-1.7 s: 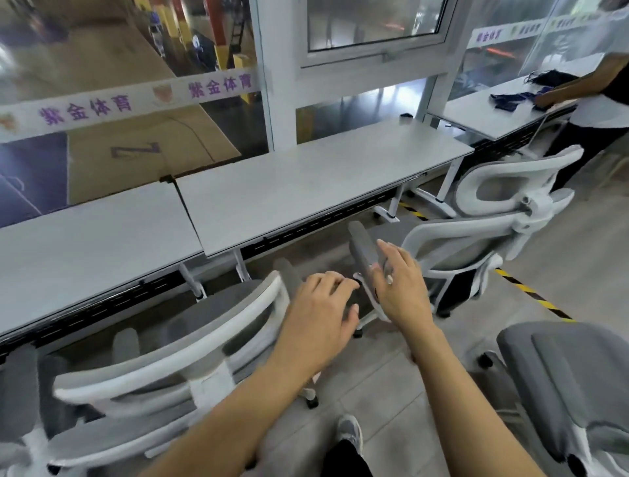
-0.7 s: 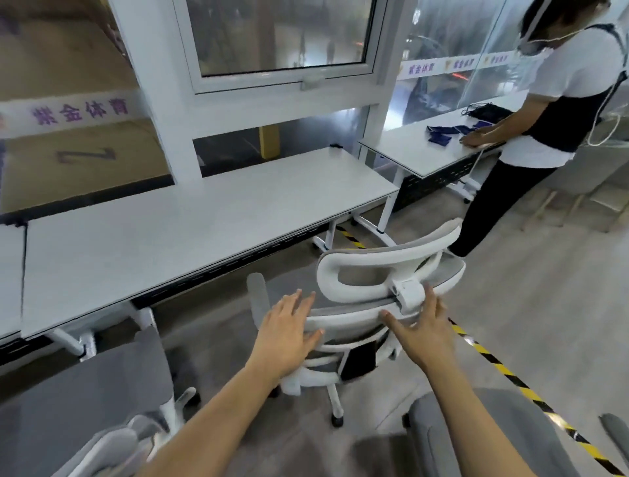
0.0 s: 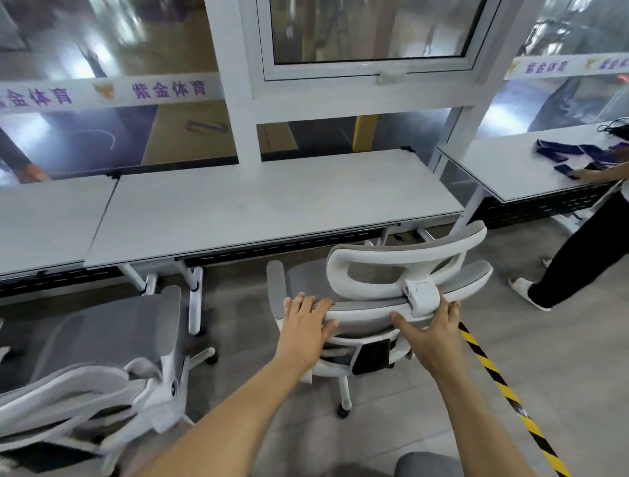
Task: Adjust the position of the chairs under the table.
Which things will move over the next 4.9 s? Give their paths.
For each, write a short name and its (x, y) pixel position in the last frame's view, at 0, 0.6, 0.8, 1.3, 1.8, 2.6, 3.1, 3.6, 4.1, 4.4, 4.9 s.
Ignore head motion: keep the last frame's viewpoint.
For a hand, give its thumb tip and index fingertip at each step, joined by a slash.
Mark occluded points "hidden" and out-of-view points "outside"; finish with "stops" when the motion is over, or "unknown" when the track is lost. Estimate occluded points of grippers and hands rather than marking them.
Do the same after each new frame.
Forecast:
white office chair with grey seat: (369, 315) (379, 312) (376, 306) (382, 311) (379, 315) (380, 316) (375, 314) (350, 314) stops
white office chair with grey seat: (88, 388) (88, 388) outside (5, 416) (5, 410) outside outside outside stops
left hand: (333, 319)/(331, 302) (178, 362)/(170, 333) (91, 410)/(79, 386) (54, 400)/(49, 381) (68, 380)/(69, 362) (66, 380)/(66, 364) (66, 382)/(65, 365) (148, 377)/(154, 356) (298, 411)/(309, 388) outside outside
right hand: (392, 313)/(440, 289) (323, 327)/(328, 300) (307, 319)/(312, 297) (311, 329)/(322, 317) (302, 328)/(317, 319) (300, 333)/(311, 323) (294, 331)/(305, 321) (308, 334)/(306, 320) (388, 400)/(386, 373) outside outside

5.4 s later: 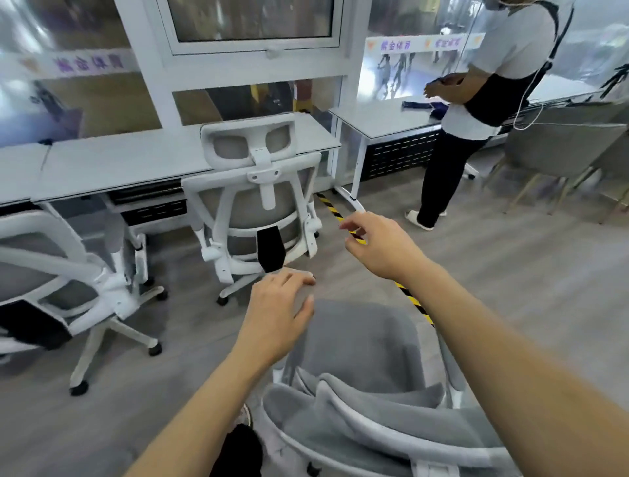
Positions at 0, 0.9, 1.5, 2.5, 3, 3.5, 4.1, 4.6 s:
white office chair with grey seat: (378, 403) (384, 415) (361, 413) (350, 378) (347, 382) (351, 371) stops
left hand: (310, 296)/(313, 286) outside/(350, 432) outside (379, 470)/(338, 445) outside/(339, 460) outside unknown
right hand: (349, 238)/(342, 230) (545, 432)/(530, 405) (535, 457)/(513, 417) (490, 389)/(479, 361) (495, 397)/(485, 366) outside/(479, 467) outside outside

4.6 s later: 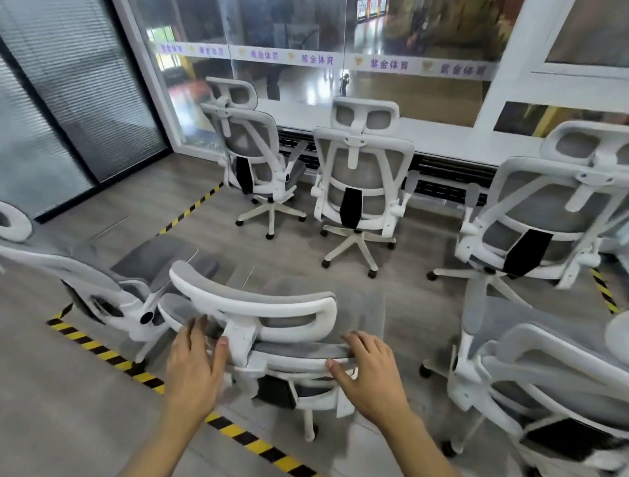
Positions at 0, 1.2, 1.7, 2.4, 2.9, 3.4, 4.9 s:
white office chair with grey seat: (560, 384) (560, 384) (560, 384) (604, 405) (600, 406) (600, 401) hidden
white office chair with grey seat: (275, 344) (290, 277) (291, 271) (284, 279) (284, 279) (284, 280) (282, 284)
left hand: (222, 337)/(206, 320) (255, 242)/(248, 235) (267, 247)/(262, 232) (366, 290)/(372, 272) (360, 291)/(372, 275) (359, 289)/(370, 273) outside
right hand: (332, 360)/(339, 338) (331, 263)/(338, 271) (348, 263)/(358, 264) (536, 355)/(548, 352) (530, 359)/(541, 353) (536, 354)/(546, 352) (16, 276)/(13, 264)

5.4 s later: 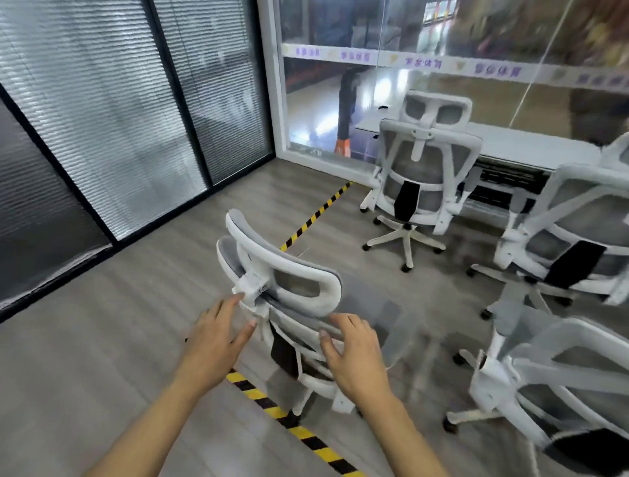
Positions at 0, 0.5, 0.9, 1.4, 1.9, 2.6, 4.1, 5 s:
white office chair with grey seat: (560, 388) (560, 388) (560, 388) (560, 388) (560, 388) outside outside outside
white office chair with grey seat: (300, 315) (315, 324) (335, 309) (354, 284) (351, 279) (324, 266) (316, 267) (360, 295)
left hand: (256, 317)/(245, 295) (257, 294)/(254, 255) (301, 260)/(297, 235) (346, 227)/(333, 209) (342, 221)/(331, 205) (424, 266)/(429, 246) (416, 264)/(417, 255) (477, 284)/(482, 276)
right hand: (323, 332)/(324, 319) (293, 320)/(313, 316) (334, 283)/(353, 285) (375, 242)/(393, 243) (370, 236)/(388, 237) (568, 340)/(592, 329) (585, 331)/(593, 327) (609, 347)/(624, 326)

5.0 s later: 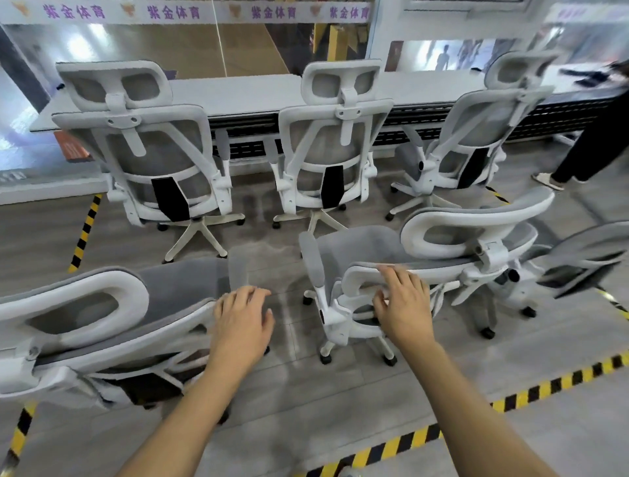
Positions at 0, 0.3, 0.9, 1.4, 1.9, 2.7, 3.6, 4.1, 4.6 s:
white office chair with grey seat: (560, 264) (560, 264) (560, 264) outside outside outside outside outside outside
white office chair with grey seat: (418, 275) (418, 275) (418, 275) (427, 272) (431, 276) (449, 268) (472, 256) (487, 254) (557, 244)
left hand: (266, 312)/(266, 298) (377, 309)/(380, 296) (613, 294)/(607, 286) (567, 236)/(546, 213) (539, 243)/(528, 238) (538, 233)/(524, 232) (537, 231)/(520, 230) (532, 234)/(522, 229) (584, 229)/(572, 221)
right hand: (381, 296)/(380, 271) (461, 305)/(462, 277) outside outside outside outside outside outside outside

